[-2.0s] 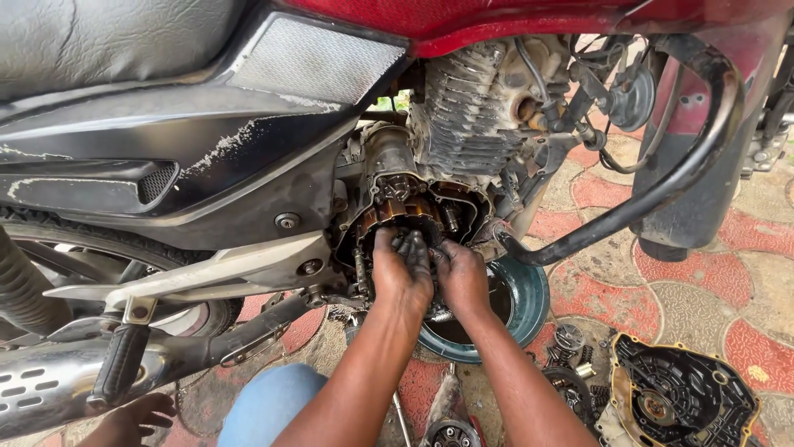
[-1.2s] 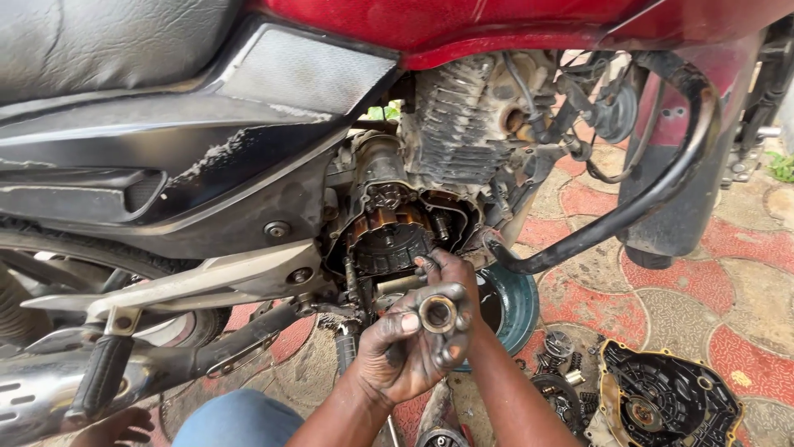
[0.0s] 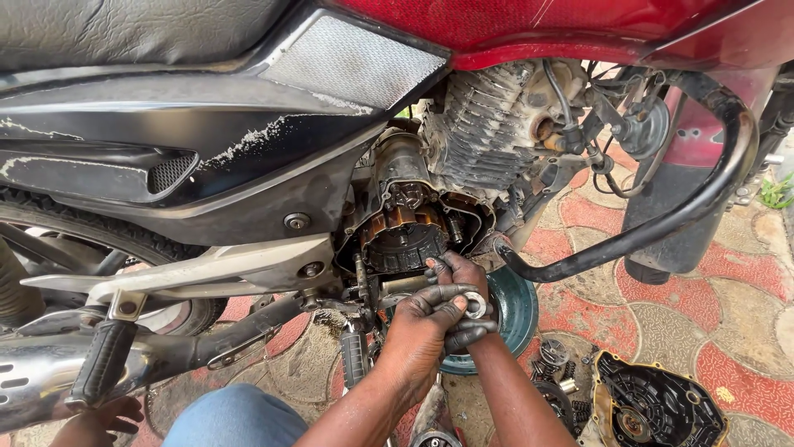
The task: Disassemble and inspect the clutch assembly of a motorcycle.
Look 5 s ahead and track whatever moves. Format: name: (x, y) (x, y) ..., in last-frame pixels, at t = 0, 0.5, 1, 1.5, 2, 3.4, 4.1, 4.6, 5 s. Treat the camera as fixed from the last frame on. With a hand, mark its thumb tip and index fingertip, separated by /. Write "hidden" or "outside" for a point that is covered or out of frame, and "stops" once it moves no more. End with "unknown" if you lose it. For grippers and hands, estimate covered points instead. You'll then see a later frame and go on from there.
steel clutch nut: (473, 304) (480, 312) (487, 316) (492, 312) (476, 292) hidden hidden hidden hidden
left hand: (461, 300)/(475, 297) (479, 315)/(489, 284) (489, 329)/(501, 289) (493, 332)/(505, 291) (457, 287)/(481, 292) (401, 249)/(404, 249) (398, 246)/(411, 236) stops

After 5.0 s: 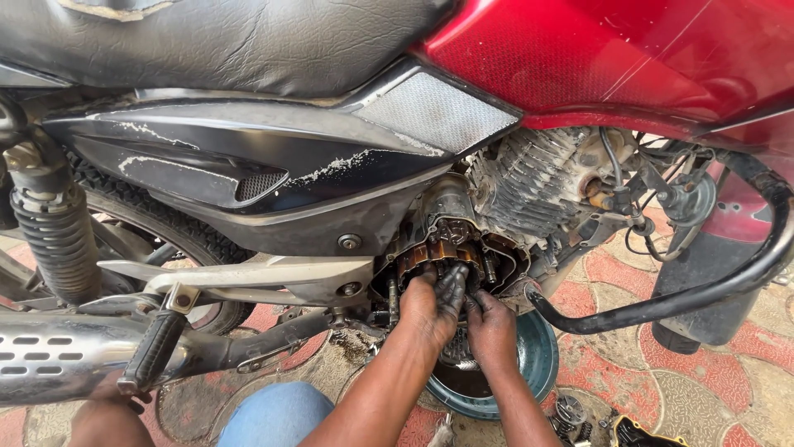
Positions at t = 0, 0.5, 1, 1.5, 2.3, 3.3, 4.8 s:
splined clutch hub with holes: outside outside outside outside outside (531, 437) (499, 414)
silver clutch pressure plate with posts: hidden hidden hidden hidden hidden (572, 446) outside
left hand: (433, 271)/(443, 268) (430, 281)/(452, 285) (419, 270)/(448, 285) (405, 253)/(446, 260) (408, 269)/(434, 275) (508, 385)/(521, 375) (481, 379)/(491, 388)
right hand: (471, 303)/(466, 294) (472, 301)/(468, 282) (463, 287)/(469, 288) (510, 338)/(512, 327) outside outside/(576, 433) outside/(613, 423)

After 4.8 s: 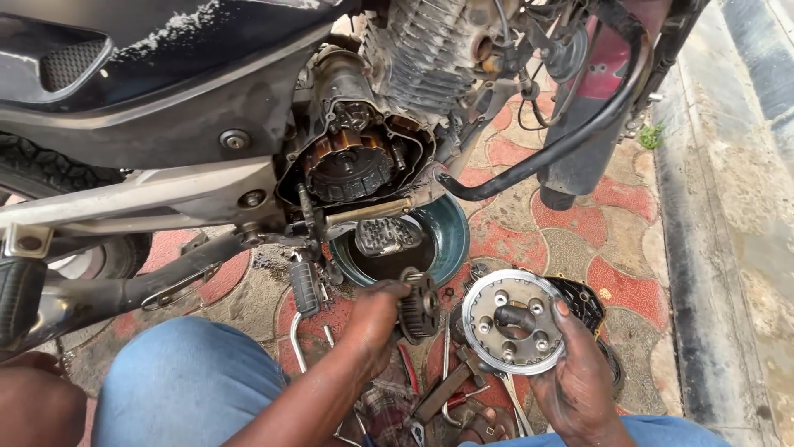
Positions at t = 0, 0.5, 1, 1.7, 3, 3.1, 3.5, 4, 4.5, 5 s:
splined clutch hub with holes: (418, 308) (440, 326) (464, 303) (446, 302) (454, 300) (456, 299) (448, 313) hidden hidden hidden
silver clutch pressure plate with posts: (514, 322) (522, 315) (554, 307) (550, 300) (539, 308) (539, 309) (512, 319) (437, 308) (420, 305) (416, 313)
left hand: (405, 285)/(416, 292) (430, 314)/(433, 296) (435, 316)/(446, 277) (424, 313)/(437, 276) (421, 310)/(440, 274) (421, 308)/(440, 274) (438, 309)/(466, 297) (415, 256)/(430, 272) (423, 255)/(429, 282) (428, 271)/(431, 285)
right hand: (563, 305)/(524, 290) (574, 299)/(535, 286) (612, 301)/(576, 279) (598, 289)/(555, 268) (599, 306)/(562, 279) (598, 309)/(564, 284) (567, 302)/(542, 293) (477, 341)/(466, 346) (454, 339)/(440, 348) (449, 326)/(437, 336)

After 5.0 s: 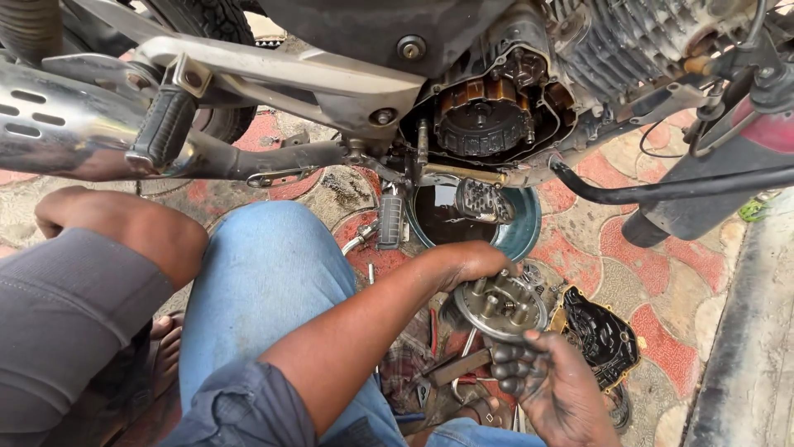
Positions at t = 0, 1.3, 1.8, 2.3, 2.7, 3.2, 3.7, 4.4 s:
silver clutch pressure plate with posts: (500, 304) (237, 194) (246, 210) (247, 211) (243, 210) (252, 207) (269, 196) (572, 317)
left hand: (522, 269)/(513, 283) (144, 221)/(142, 196) (199, 226)/(207, 224) (208, 230)/(207, 229) (209, 234)/(202, 232) (147, 239)/(104, 222) (480, 282)/(483, 268) (476, 364)/(475, 351)
right hand: (534, 332)/(512, 334) (277, 256)/(253, 225) (277, 273)/(251, 236) (275, 269)/(256, 233) (267, 273)/(252, 230) (269, 269)/(253, 233) (273, 265)/(272, 223) (590, 349)/(579, 334)

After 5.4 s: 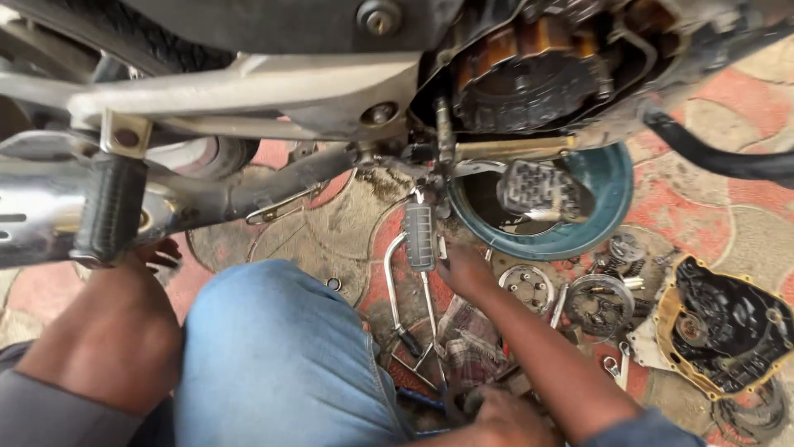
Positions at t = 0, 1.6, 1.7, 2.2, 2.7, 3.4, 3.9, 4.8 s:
small shiny metal piece: hidden (364, 231) (304, 220) (253, 265) (264, 265) hidden hidden hidden
right hand: (437, 267)/(447, 265) (383, 231)/(367, 221) (329, 218)/(310, 210) (266, 254)/(260, 252) (277, 259)/(271, 253) (320, 243)/(312, 227) (311, 245)/(302, 218) outside/(784, 323)

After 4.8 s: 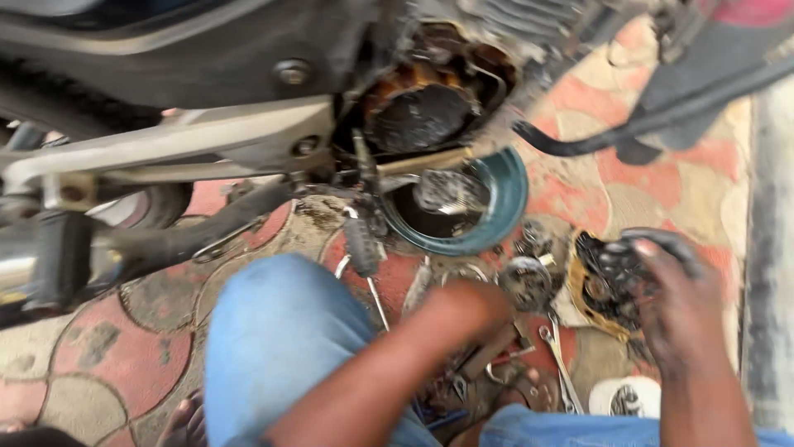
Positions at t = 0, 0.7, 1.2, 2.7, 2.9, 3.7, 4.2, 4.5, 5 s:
splined clutch hub with holes: hidden hidden (404, 321) (445, 324) stops
dirty reddish-grey rag: (418, 288) (443, 382) (608, 367) (563, 283) (549, 286) (524, 284) hidden hidden hidden
left hand: (481, 339)/(487, 329) (433, 322)/(438, 300) (408, 306)/(399, 310) (544, 271)/(553, 251) (524, 255)/(538, 250) (513, 278)/(519, 256) (586, 322)/(576, 311) (552, 296)/(517, 240) (554, 307)/(547, 276)
right hand: (631, 249)/(622, 236) (434, 362)/(435, 352) (594, 346)/(579, 333) unknown

